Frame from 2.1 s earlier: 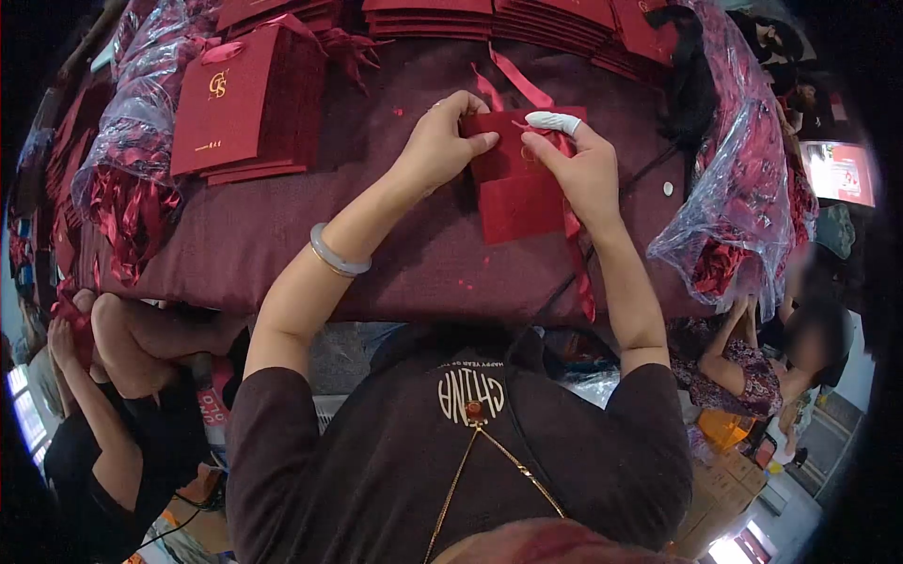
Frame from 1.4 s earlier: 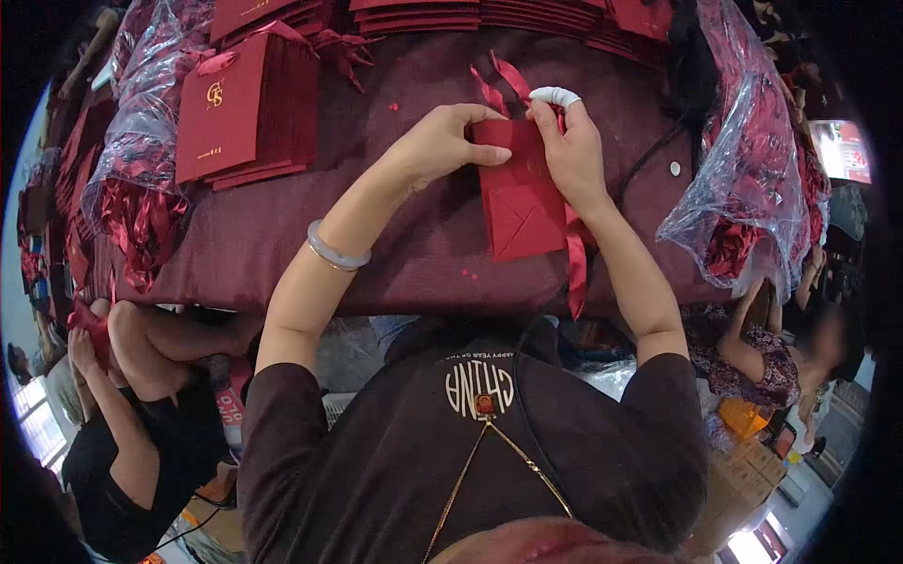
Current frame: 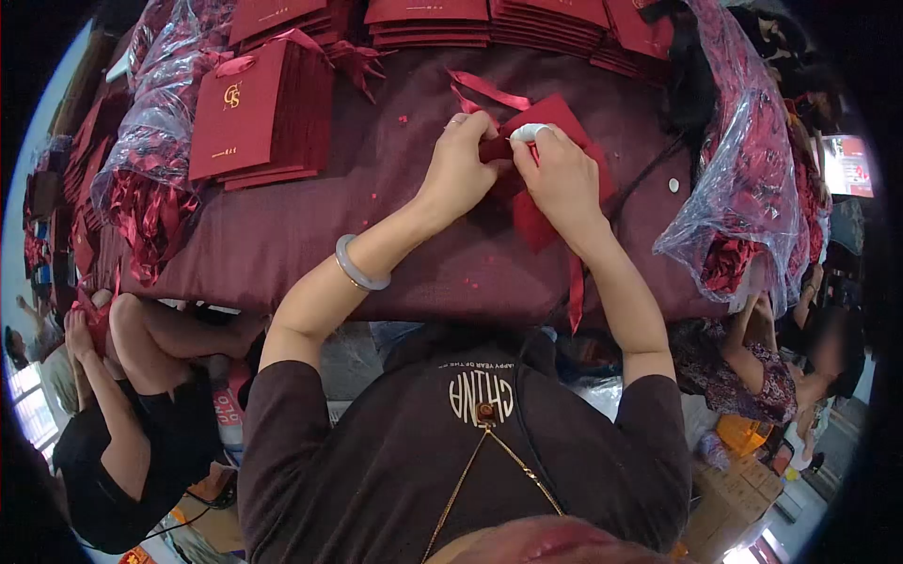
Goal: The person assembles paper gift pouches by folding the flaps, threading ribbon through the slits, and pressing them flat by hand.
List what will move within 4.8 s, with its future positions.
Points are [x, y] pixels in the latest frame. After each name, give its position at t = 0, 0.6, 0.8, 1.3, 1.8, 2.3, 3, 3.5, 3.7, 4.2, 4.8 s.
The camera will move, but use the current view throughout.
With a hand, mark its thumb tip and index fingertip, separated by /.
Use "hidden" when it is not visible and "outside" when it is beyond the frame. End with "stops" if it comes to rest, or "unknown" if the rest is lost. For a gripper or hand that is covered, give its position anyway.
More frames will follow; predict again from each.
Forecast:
red paper gift pouch with gold logo: [550, 172] [548, 165] [550, 166] [534, 165] [531, 163] [540, 162] [545, 156] [545, 155] [547, 156] [546, 153] [528, 149]
red satin ribbon: [576, 268] [587, 263] [588, 262] [585, 258] [586, 261] [588, 272] [583, 286] [580, 288] [581, 287] [584, 287] [589, 255]
left hand: [504, 164]/[488, 136] [501, 156]/[492, 131] [503, 150]/[494, 124] [496, 141]/[497, 130] [501, 142]/[499, 134] [509, 151]/[499, 134] [501, 149]/[480, 126] [500, 147]/[485, 130] [496, 148]/[489, 129] [492, 151]/[481, 130] [491, 122]/[487, 114]
right hand: [517, 142]/[531, 145] [521, 137]/[523, 132] [527, 129]/[526, 127] [541, 127]/[543, 122] [530, 134]/[532, 126] [518, 138]/[525, 134] [513, 136]/[521, 134] [510, 138]/[523, 136] [518, 145]/[522, 142] [510, 133]/[518, 133] [542, 115]/[543, 107]

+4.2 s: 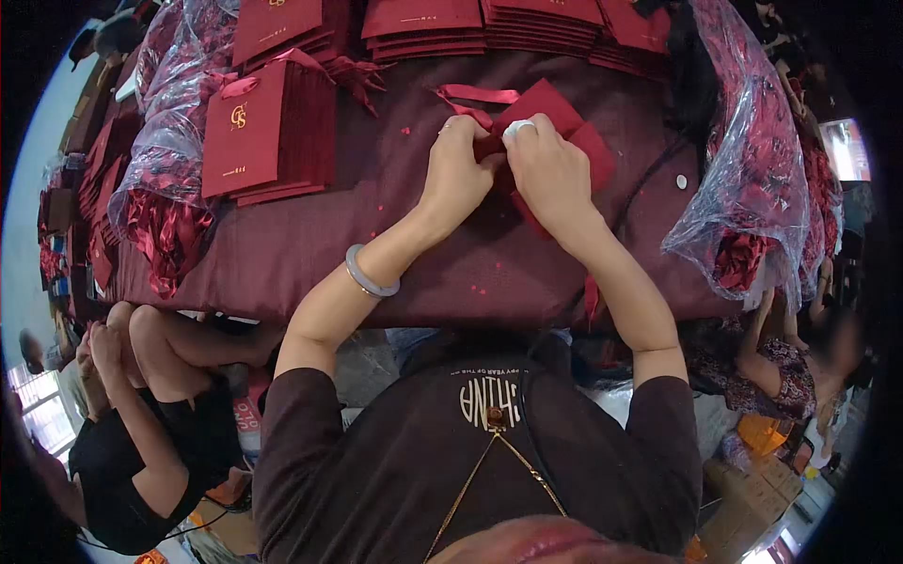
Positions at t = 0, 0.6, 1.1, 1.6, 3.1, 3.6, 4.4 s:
red paper gift pouch with gold logo: [547, 157] [529, 153] [532, 158] [533, 158] [527, 168] [441, 193] [475, 218]
red satin ribbon: [591, 290] [594, 258] [593, 268] [595, 274] [584, 267] [519, 291] hidden
left hand: [494, 158]/[482, 138] [491, 129]/[488, 121] [488, 133]/[491, 131] [496, 135]/[490, 128] [487, 128]/[490, 119] [420, 249]/[417, 234] [440, 276]/[435, 288]
right hand: [510, 139]/[519, 139] [539, 119]/[541, 110] [536, 123]/[538, 120] [516, 132]/[520, 127] [540, 121]/[543, 109] [473, 229]/[451, 223] [497, 284]/[469, 255]

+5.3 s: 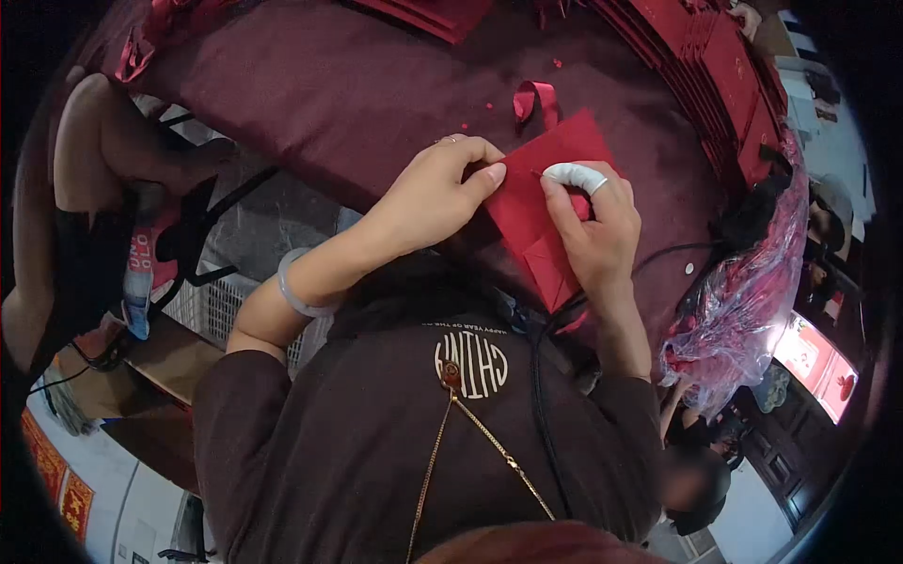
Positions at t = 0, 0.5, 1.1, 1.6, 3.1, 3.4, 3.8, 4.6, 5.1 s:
red paper gift pouch with gold logo: [553, 209] [549, 203] [550, 175] [553, 158] [583, 227] [585, 239] [588, 224] [579, 231] [577, 234]
red satin ribbon: [578, 211] [567, 207] [566, 322] [569, 316] [570, 250] [565, 250] [562, 255] [612, 249] [580, 248]
left hand: [500, 171]/[495, 166] [501, 180]/[496, 167] [498, 186]/[502, 164] [492, 185]/[505, 164] [462, 181]/[469, 170] [447, 166]/[473, 137] [529, 219]/[540, 196] [525, 222]/[529, 194] [560, 187]/[555, 163]
right hand: [550, 185]/[558, 177] [536, 189]/[543, 178] [526, 184]/[539, 178] [519, 197]/[520, 178] [556, 202]/[551, 182] [592, 194]/[594, 161] [548, 302]/[579, 264] [689, 282]/[695, 257] [601, 219]/[601, 204]

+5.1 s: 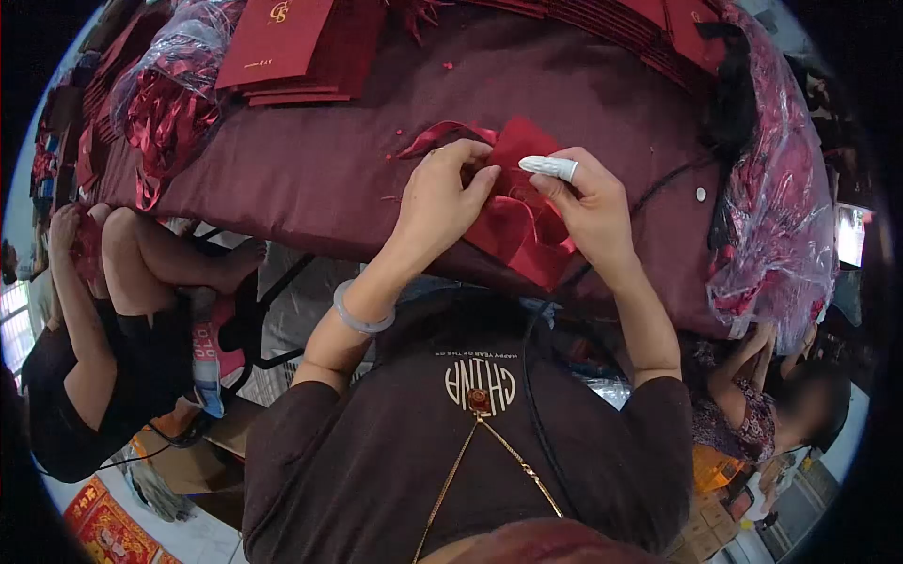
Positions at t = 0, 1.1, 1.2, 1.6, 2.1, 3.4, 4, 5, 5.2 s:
red paper gift pouch with gold logo: [526, 204] [506, 202] [506, 202] [505, 204] [503, 207] [524, 225] [525, 233] [544, 242] [541, 241]
red satin ribbon: [519, 214] [507, 211] [507, 211] [506, 211] [506, 215] [555, 238] [553, 243] [553, 238] [536, 228]
left hand: [490, 170]/[481, 152] [477, 159]/[484, 146] [477, 158]/[484, 146] [476, 160]/[484, 143] [480, 168]/[478, 145] [493, 188]/[509, 162] [483, 169]/[491, 161] [423, 121]/[425, 117] [402, 106]/[411, 80]
right hand: [536, 179]/[531, 165] [531, 157]/[534, 144] [532, 157]/[535, 143] [528, 157]/[529, 144] [514, 152]/[521, 148] [528, 134]/[510, 118] [524, 153]/[499, 131] [543, 183]/[515, 141] [539, 187]/[509, 140]

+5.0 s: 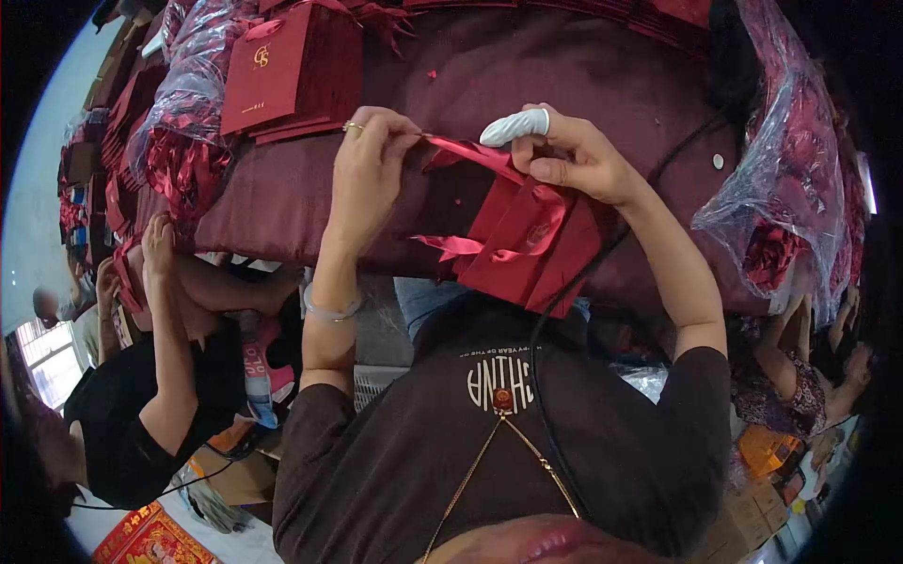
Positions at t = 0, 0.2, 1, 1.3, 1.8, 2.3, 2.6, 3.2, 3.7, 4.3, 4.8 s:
red paper gift pouch with gold logo: [538, 237] [534, 237] [520, 244] [533, 192] [537, 196] [527, 200] [529, 199] [530, 196] [524, 197] [530, 195] [531, 196]
red satin ribbon: [545, 233] [521, 225] [495, 226] [517, 169] [498, 187] [487, 208] [489, 188] [501, 183] [504, 199] [508, 196] [516, 187]
left hand: [407, 136]/[407, 133] [386, 125]/[387, 99] [453, 261]/[449, 249] [463, 216]/[462, 206] [439, 258]/[439, 247] [419, 208]/[405, 196] [499, 290]/[519, 267] [504, 281]/[513, 253] [501, 282]/[512, 248] [498, 280]/[510, 246] [446, 244]/[437, 233]
right hand: [528, 177]/[491, 140] [523, 182]/[487, 140] [499, 186]/[478, 157] [490, 261]/[466, 194] [505, 263]/[476, 208] [513, 198]/[485, 186] [515, 225]/[477, 212] [518, 226]/[474, 210] [506, 186]/[497, 157] [512, 174]/[494, 136] [540, 144]/[521, 103]

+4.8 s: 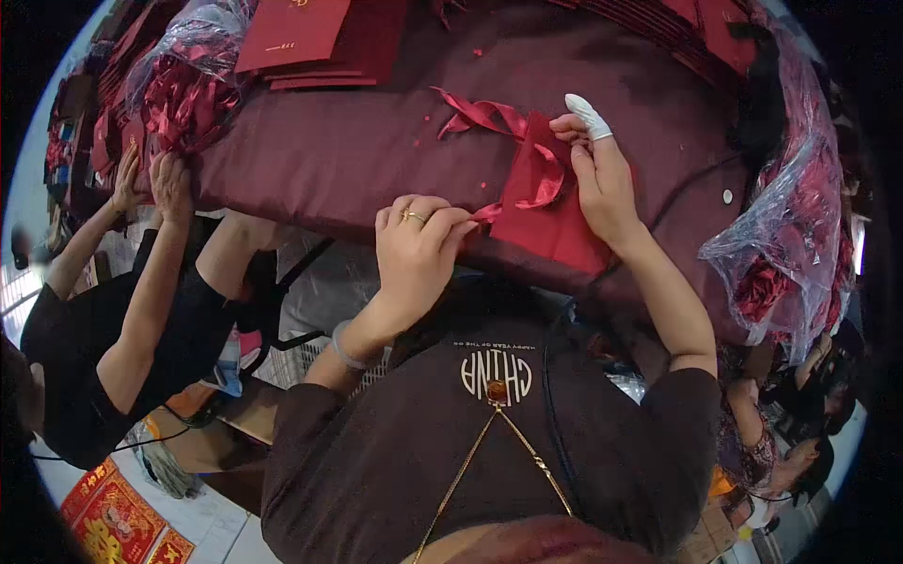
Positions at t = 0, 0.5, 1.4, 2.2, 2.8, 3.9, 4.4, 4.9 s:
red paper gift pouch with gold logo: [562, 195] [567, 194] [572, 204] [385, 75] [447, 35] outside [346, 1] [346, 1]
red satin ribbon: [549, 183] [529, 177] [529, 181] outside outside hidden hidden hidden
left hand: [466, 227]/[462, 214] [455, 271]/[451, 257] [486, 257]/[478, 244] [298, 91]/[311, 75] [508, 189]/[506, 142] outside/[275, 12] [293, 35]/[282, 32] [399, 70]/[392, 26]
right hand: [580, 147]/[571, 104] [574, 150]/[566, 108] [549, 148]/[552, 100] outside [582, 65]/[570, 50] [750, 380]/[755, 363] [558, 338]/[568, 326] [555, 348]/[560, 340]

